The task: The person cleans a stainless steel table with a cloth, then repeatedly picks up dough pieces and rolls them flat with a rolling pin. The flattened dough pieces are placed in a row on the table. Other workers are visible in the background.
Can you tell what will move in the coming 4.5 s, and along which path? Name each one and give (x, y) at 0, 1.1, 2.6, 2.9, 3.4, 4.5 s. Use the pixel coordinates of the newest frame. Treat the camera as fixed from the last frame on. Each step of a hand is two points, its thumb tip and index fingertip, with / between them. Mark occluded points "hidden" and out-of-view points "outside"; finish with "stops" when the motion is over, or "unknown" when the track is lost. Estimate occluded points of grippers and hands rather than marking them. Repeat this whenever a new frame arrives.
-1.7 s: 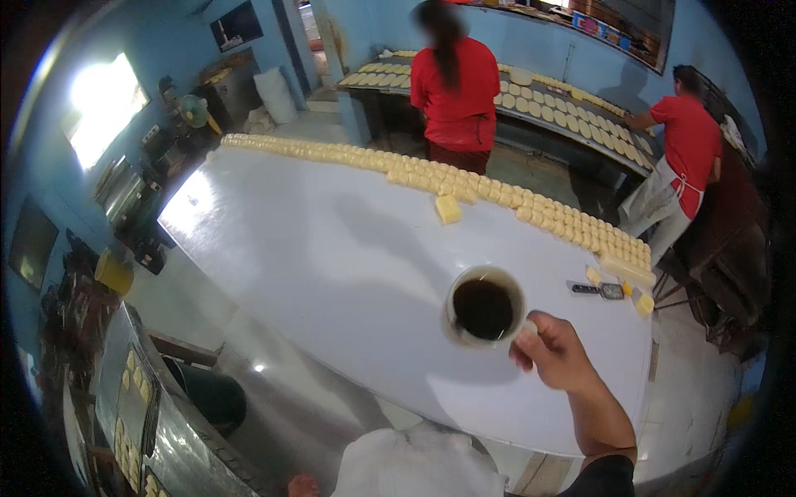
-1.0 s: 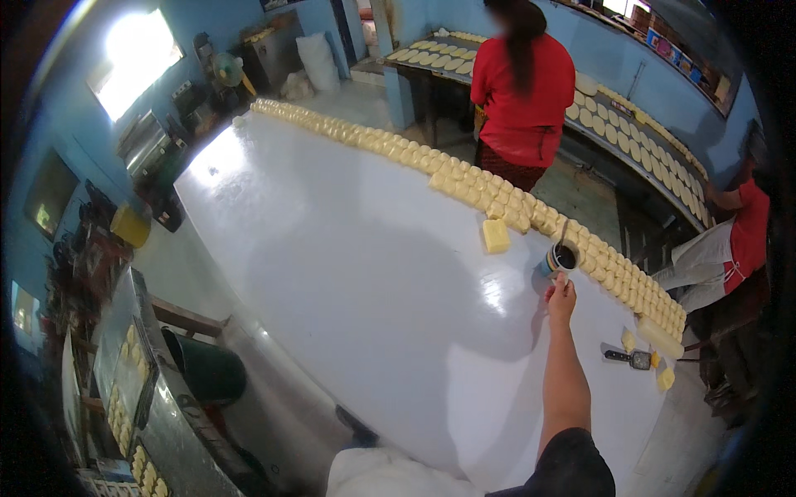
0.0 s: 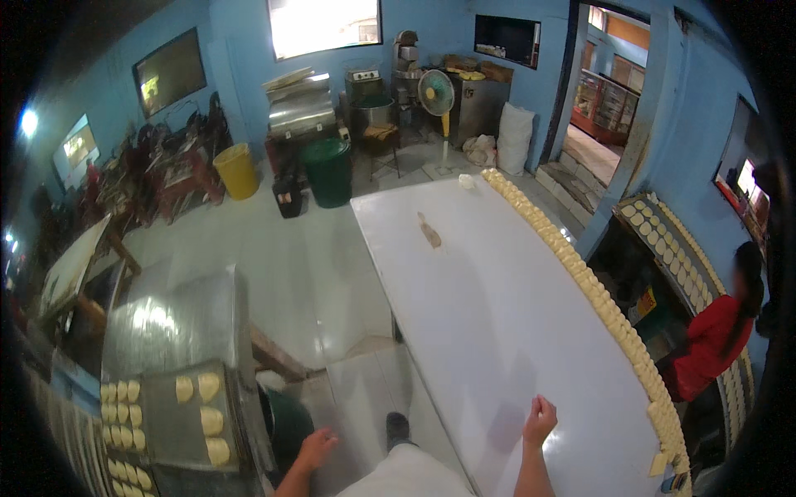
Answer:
left hand: (334, 440)/(327, 433) (266, 305)/(261, 308) (262, 344)/(260, 352) (262, 394)/(260, 402) (272, 372)/(268, 365) outside
right hand: (536, 400)/(538, 397) (462, 204)/(483, 198) (388, 206)/(387, 205) (360, 220)/(360, 220) (402, 281)/(404, 276) outside

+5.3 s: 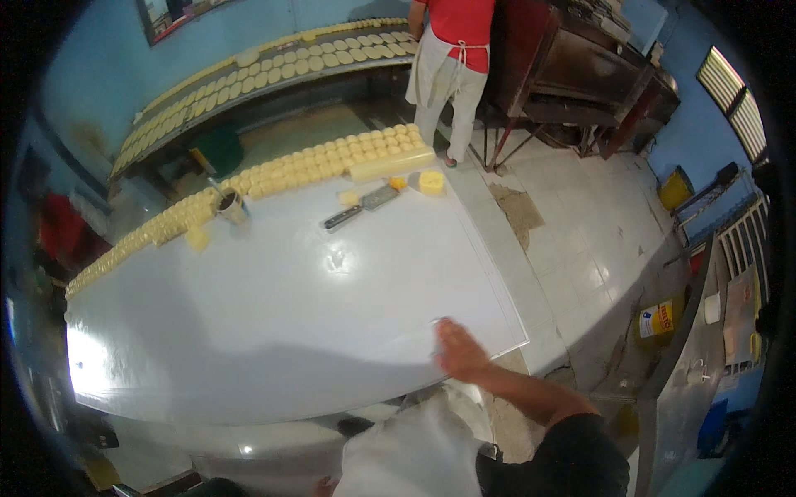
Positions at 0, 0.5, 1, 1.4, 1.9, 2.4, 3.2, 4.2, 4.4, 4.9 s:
left hand: (329, 482)/(321, 473) outside/(324, 491) outside outside outside (191, 496)/(191, 494) (123, 487)/(123, 489) (112, 458)/(113, 456) (100, 450)/(99, 449) (103, 448)/(103, 446)
right hand: (435, 357)/(440, 325) (400, 336)/(408, 306) (378, 348)/(376, 320) (288, 384)/(272, 368) (212, 397)/(197, 387) (132, 377)/(126, 362) (103, 381)/(99, 368) (92, 402)/(88, 389) (90, 376)/(88, 363) (85, 366)/(84, 356)

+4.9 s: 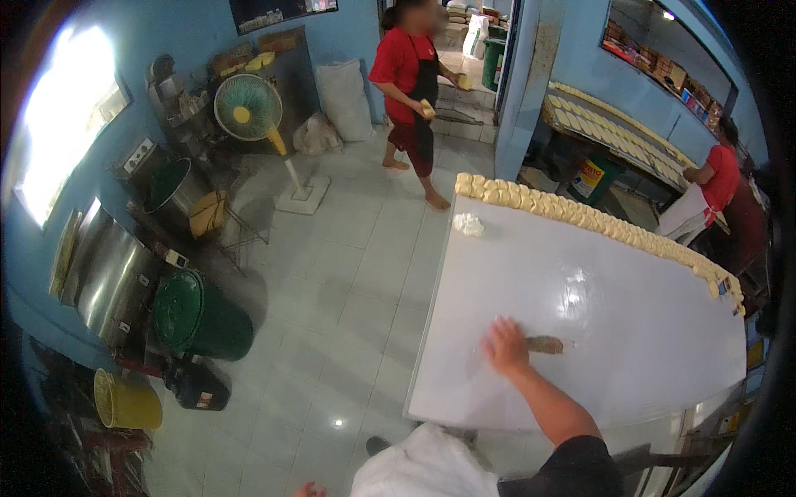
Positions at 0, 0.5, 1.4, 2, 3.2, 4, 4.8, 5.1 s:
left hand: (323, 487)/(313, 477) (352, 443)/(339, 435) (374, 451)/(361, 441) (448, 448)/(430, 441) (600, 453)/(588, 447) (673, 417)/(666, 413) (724, 355)/(722, 351) (733, 322)/(733, 316)
right hand: (483, 342)/(492, 323) (459, 229)/(463, 220) (457, 277)/(460, 278) (417, 313)/(417, 314) (621, 344)/(620, 328) (685, 347)/(688, 331) (735, 351)/(737, 346) (735, 335)/(738, 332)

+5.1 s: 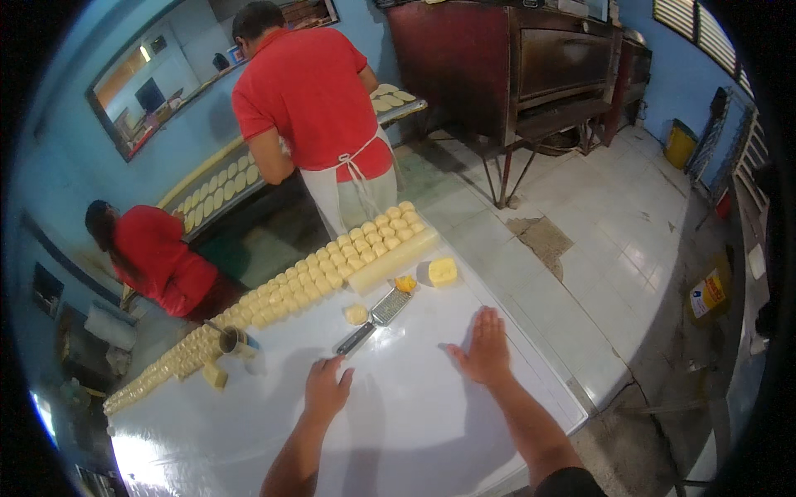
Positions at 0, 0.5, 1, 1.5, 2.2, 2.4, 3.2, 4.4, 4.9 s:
small orange-yellow cheese piece: (405, 285) (405, 285) (405, 285) (426, 356) hidden hidden hidden hidden hidden
left hand: (350, 371)/(341, 358) (341, 339)/(335, 330) (409, 309)/(396, 291) (424, 369)/(415, 359) outside/(323, 489) outside outside outside outside
right hand: (449, 348)/(481, 314) (469, 395)/(483, 357) (470, 371)/(490, 334) (460, 346)/(487, 313) (413, 339)/(433, 304) (386, 464)/(361, 432) (270, 482)/(250, 454) (162, 443)/(157, 423) (158, 464)/(151, 447)

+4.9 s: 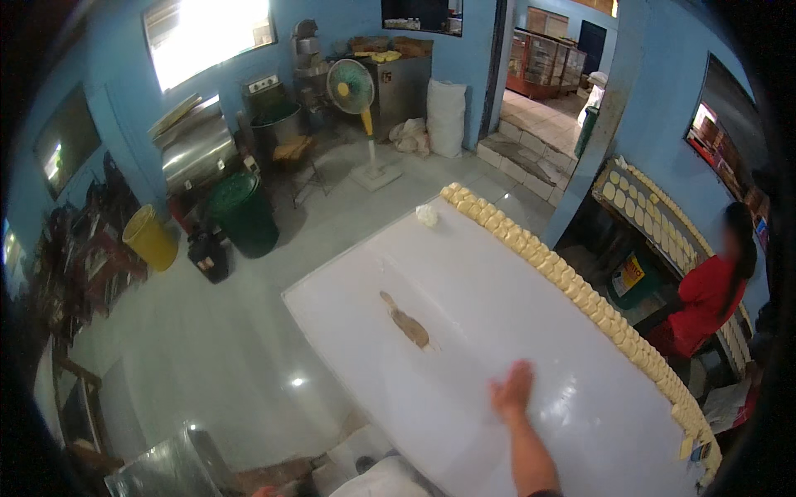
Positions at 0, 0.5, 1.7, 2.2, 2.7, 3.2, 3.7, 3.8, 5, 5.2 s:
left hand: (285, 495)/(277, 488) (246, 407)/(242, 397) (217, 316)/(221, 321) (293, 274)/(296, 262) (389, 279)/(395, 264) (543, 461)/(561, 449) outside outside (680, 485)/(684, 479) (680, 486)/(683, 481)
right hand: (490, 382)/(518, 362) (388, 310)/(409, 286) (352, 257)/(382, 251) (437, 354)/(470, 361) (391, 398)/(424, 400) (483, 493)/(514, 492) outside outside unknown

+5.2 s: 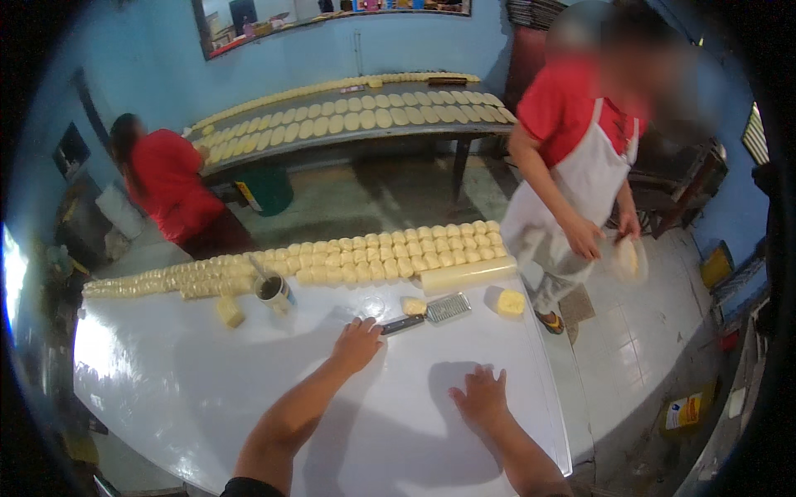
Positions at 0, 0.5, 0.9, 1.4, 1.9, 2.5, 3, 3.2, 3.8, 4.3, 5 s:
metal grater with black handle: (428, 314) (391, 280) (350, 264) (350, 264) (350, 264) hidden hidden hidden hidden hidden hidden
small dough ball: (414, 306) (414, 306) (414, 306) (340, 407) outside outside (115, 495) hidden hidden (55, 398) (64, 383)
cream rolling pin: (468, 275) (468, 275) (468, 275) (471, 282) (287, 411) (152, 482) (117, 481) (107, 478) (72, 428) (62, 394) (82, 390)
left hand: (379, 339)/(378, 328) (351, 302)/(352, 295) (390, 314)/(390, 291) (353, 404)/(350, 399) outside/(266, 495) (163, 484)/(174, 482) outside/(128, 492) (115, 496)/(120, 492) unknown
right hand: (448, 396)/(468, 372) (433, 389)/(457, 359) (453, 328)/(458, 309) (471, 283)/(473, 266) (316, 414)/(308, 397) (169, 489)/(159, 473) (130, 436)/(125, 417) (119, 432)/(113, 413) (88, 406)/(84, 394) (83, 370)/(83, 357) (88, 397)/(89, 386)

